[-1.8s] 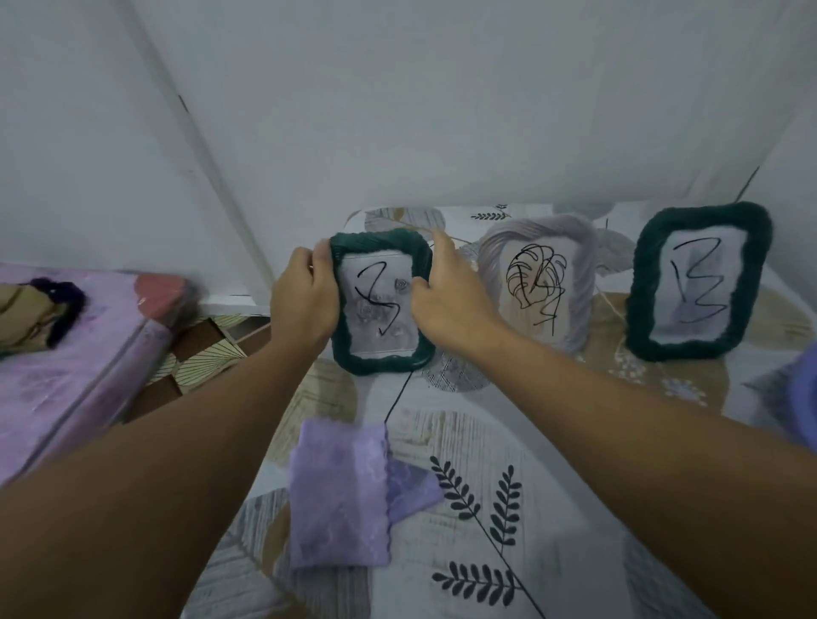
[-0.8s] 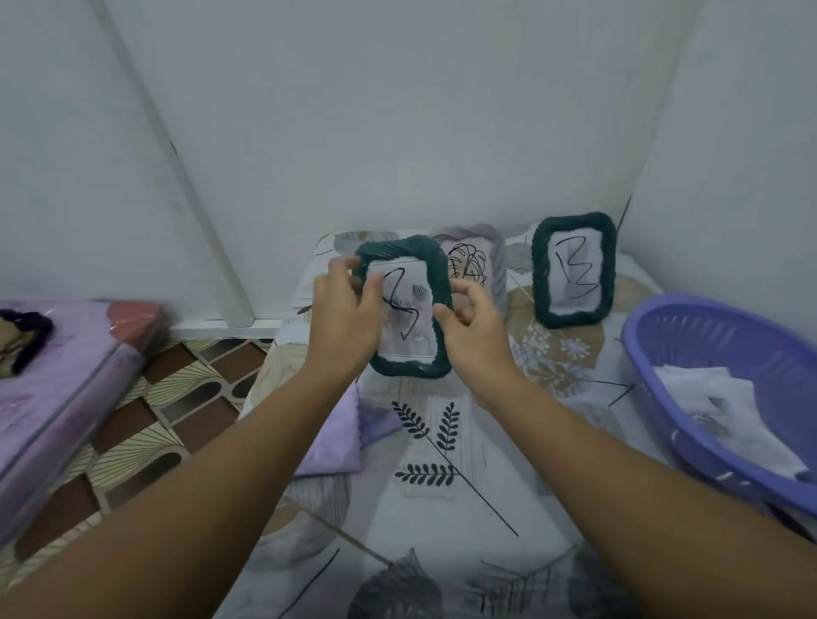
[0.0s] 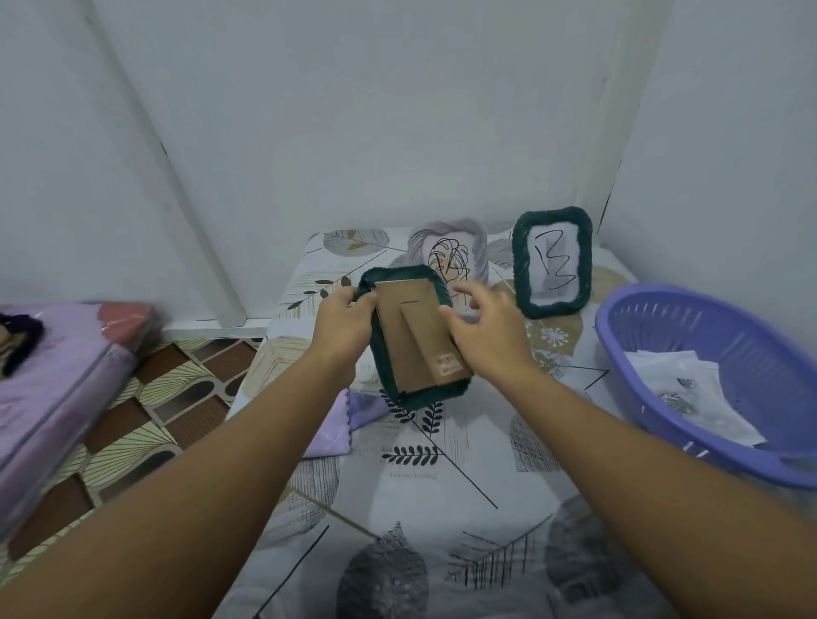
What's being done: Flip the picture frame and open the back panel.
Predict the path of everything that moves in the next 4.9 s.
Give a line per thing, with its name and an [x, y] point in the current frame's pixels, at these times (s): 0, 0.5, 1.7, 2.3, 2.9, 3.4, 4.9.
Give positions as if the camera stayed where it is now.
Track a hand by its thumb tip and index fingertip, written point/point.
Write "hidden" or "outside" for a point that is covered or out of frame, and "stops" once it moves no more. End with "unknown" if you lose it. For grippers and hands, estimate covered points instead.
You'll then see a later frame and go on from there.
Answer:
green picture frame: [415, 336] [450, 395] [459, 404] stops
brown cardboard back panel: [419, 334] [449, 392] [457, 403] stops
left hand: [370, 294]/[381, 303] [413, 352]/[414, 357] [420, 357]/[417, 367] [416, 358]/[416, 361] [406, 357]/[411, 357] [408, 357]/[411, 356] [426, 429]/[431, 429]
right hand: [441, 304]/[449, 284] [466, 378]/[480, 353] [476, 352]/[482, 361] [476, 349]/[486, 362] [482, 350]/[485, 357] [475, 345]/[487, 356] [489, 414]/[485, 408]

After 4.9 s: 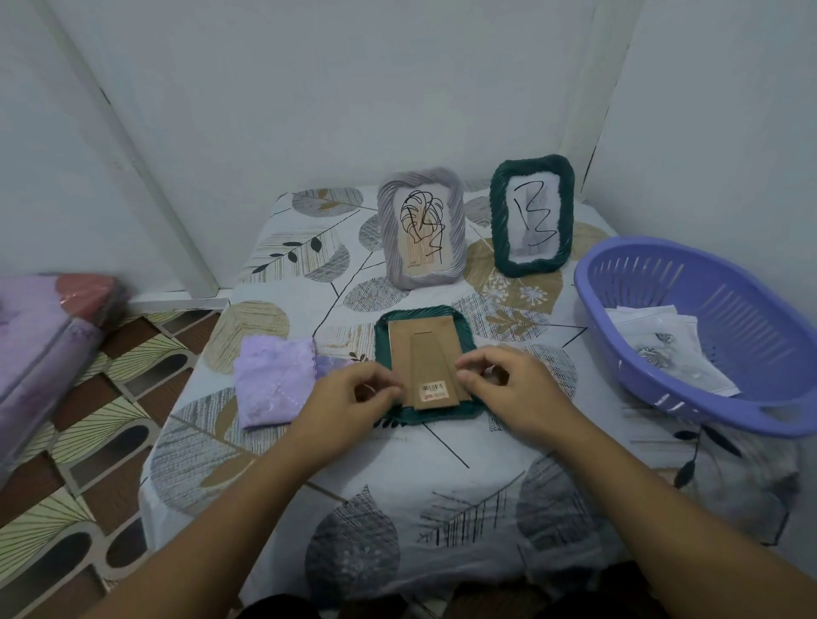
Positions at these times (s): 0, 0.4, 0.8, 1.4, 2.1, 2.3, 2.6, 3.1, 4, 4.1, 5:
brown cardboard back panel: [428, 361] [425, 353] [423, 353] [425, 354] [425, 354] [425, 355] [426, 354] [428, 356] [417, 350] stops
left hand: [397, 391]/[401, 391] [393, 400]/[394, 398] [387, 400]/[397, 394] [385, 402]/[400, 393] [384, 401]/[397, 399] [383, 402]/[397, 400] [383, 402]/[397, 400] [378, 378]/[389, 374] [377, 346]/[374, 340] [376, 345]/[374, 340] [379, 342]/[386, 329]
right hand: [462, 374]/[458, 367] [459, 387]/[456, 370] [459, 389]/[466, 384] [463, 389]/[469, 382] [474, 391]/[466, 389] [473, 392]/[464, 393] [470, 392]/[464, 396] [465, 351]/[460, 353] [400, 354]/[437, 328] [398, 350]/[435, 325] [403, 336]/[423, 335]

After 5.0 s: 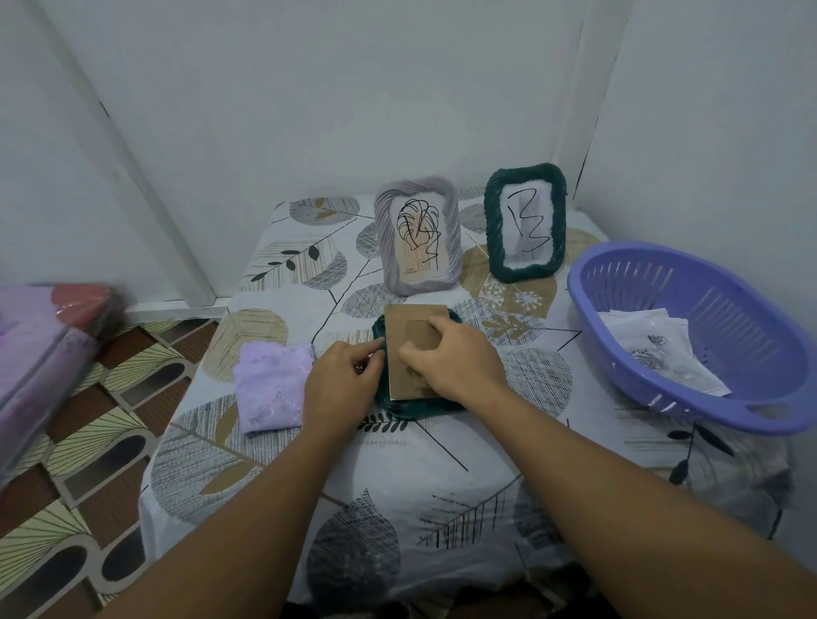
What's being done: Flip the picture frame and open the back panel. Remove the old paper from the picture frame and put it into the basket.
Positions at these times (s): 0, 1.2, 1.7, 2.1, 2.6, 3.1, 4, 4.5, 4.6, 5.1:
brown cardboard back panel: [416, 351] [511, 351] [505, 350] [522, 345] stops
left hand: [377, 348]/[385, 335] [391, 355]/[386, 343] [391, 354]/[385, 344] [394, 354]/[382, 341] [395, 355]/[383, 343] [396, 355]/[384, 343] [399, 354]/[388, 354] [405, 354]/[392, 351] [401, 354]/[391, 348] [408, 342]/[398, 352]
right hand: [402, 342]/[421, 340] [493, 345]/[512, 350] [486, 349]/[510, 342] [449, 346]/[460, 347] [438, 359]/[459, 363] [445, 360]/[460, 363] [426, 365]/[436, 342] stops

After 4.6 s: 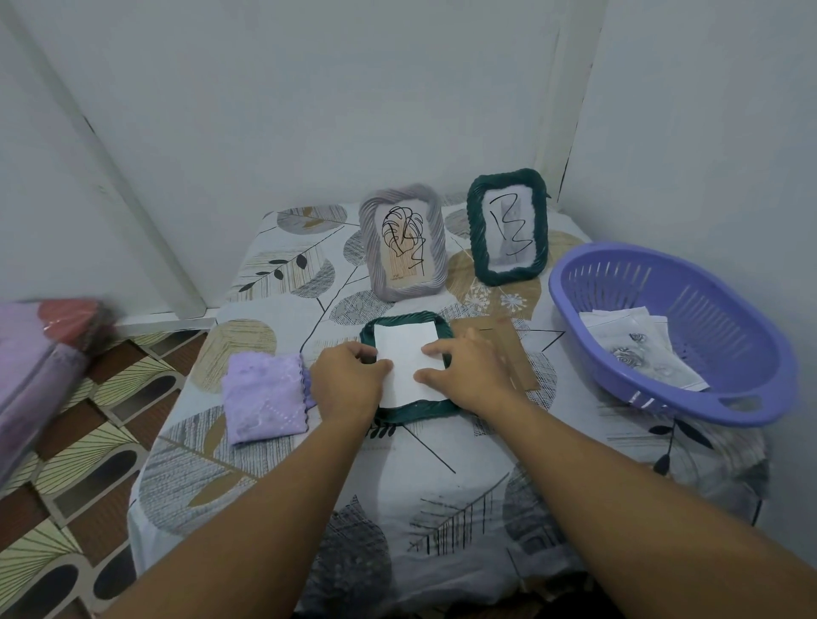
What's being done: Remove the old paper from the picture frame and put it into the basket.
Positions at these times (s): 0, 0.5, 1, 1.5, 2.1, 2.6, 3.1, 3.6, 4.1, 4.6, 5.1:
old white paper sheet: [410, 365] [411, 364] [417, 345] [432, 331] [516, 339] [569, 343] [560, 353] [550, 327] [577, 376] stops
new paper with leaf print: [637, 352] [637, 352] [637, 352] [637, 352] [637, 352] [637, 352] [637, 352] [637, 352] [626, 348] [621, 349] [617, 304]
purple plastic basket: [671, 333] [671, 333] [671, 333] [671, 333] [673, 328] [693, 317] [674, 322] [672, 325] [661, 328] stops
left hand: [388, 360]/[379, 354] [394, 347]/[385, 358] [387, 330]/[380, 337] [413, 328]/[415, 331] [500, 333]/[501, 342] [547, 340]/[550, 347] [537, 352]/[541, 353] [546, 344]/[551, 347] [566, 297]/[567, 319] [567, 300]/[567, 322] [572, 275]/[554, 281]
right hand: [412, 371]/[423, 347] [413, 371]/[423, 347] [417, 333]/[435, 330] [465, 307]/[470, 312] [608, 366]/[602, 357] [619, 334]/[632, 339] [594, 360]/[596, 351] [579, 363]/[595, 366] [655, 344]/[652, 337] [645, 368]/[667, 332] [639, 298]/[648, 309]

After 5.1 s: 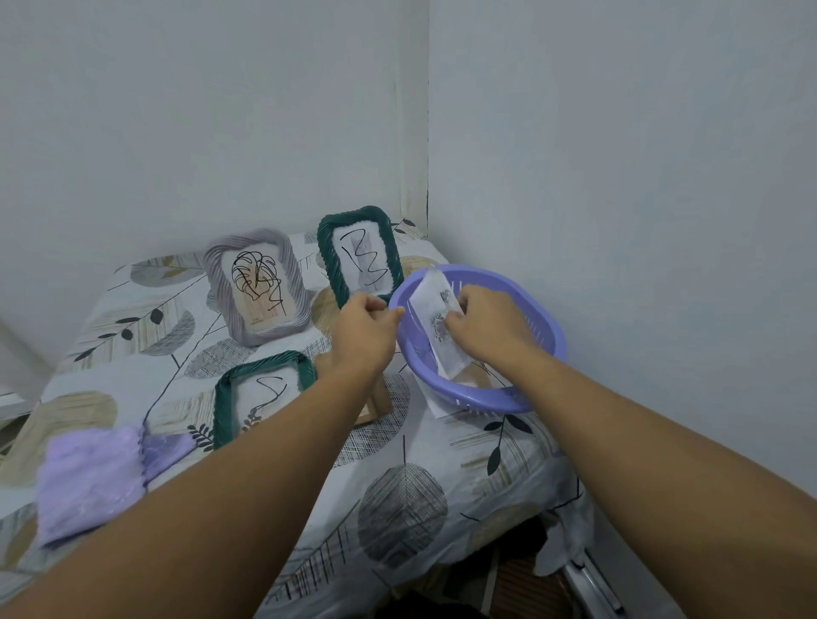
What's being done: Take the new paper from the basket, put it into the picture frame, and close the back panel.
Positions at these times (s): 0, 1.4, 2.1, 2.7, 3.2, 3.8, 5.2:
brown cardboard back panel: [369, 401] hidden hidden hidden hidden hidden [316, 336]
new paper with leaf print: [442, 322] [261, 402] [266, 407] [268, 409] [268, 409] [266, 409] [279, 421]
left hand: [401, 301]/[388, 308] [231, 383]/[220, 393] [243, 403]/[226, 382] [252, 400]/[240, 392] [255, 401]/[241, 390] [255, 400]/[241, 388] [288, 335]/[298, 350]
right hand: [458, 314]/[466, 323] [284, 382]/[293, 383] [288, 395]/[300, 387] [286, 393]/[291, 378] [277, 395]/[291, 367] [279, 383]/[296, 372] [319, 320]/[332, 310]

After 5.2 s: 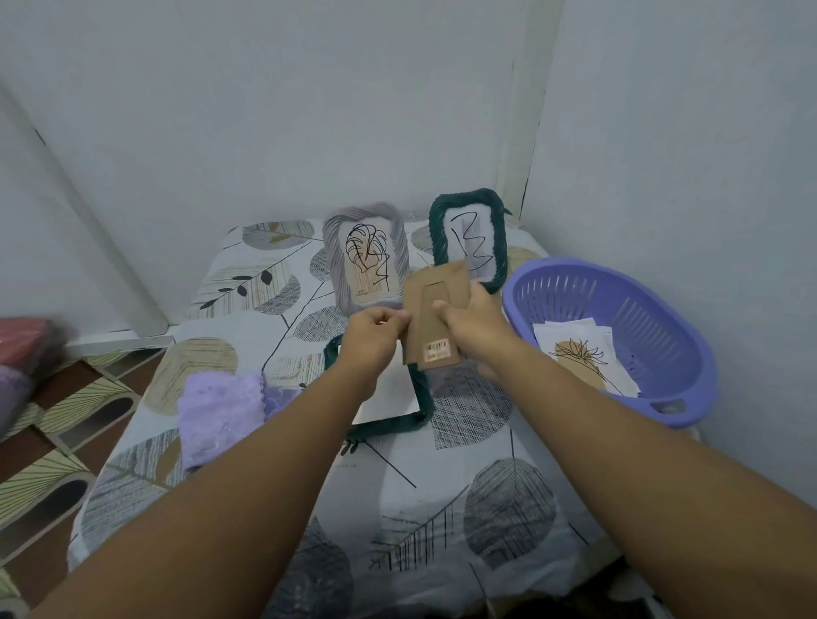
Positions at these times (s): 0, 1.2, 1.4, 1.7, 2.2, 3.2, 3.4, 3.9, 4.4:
brown cardboard back panel: [437, 315] [376, 380] stops
left hand: [403, 310]/[410, 327] [350, 371]/[344, 371] [350, 372]/[341, 371] [351, 370]/[338, 366] [350, 365]/[338, 363] [350, 352]/[340, 358] [351, 352]/[337, 343] stops
right hand: [436, 299]/[447, 291] [385, 369]/[397, 361] [384, 371]/[397, 362] [379, 375]/[395, 363] [378, 378]/[408, 344] [374, 384]/[401, 337] stops

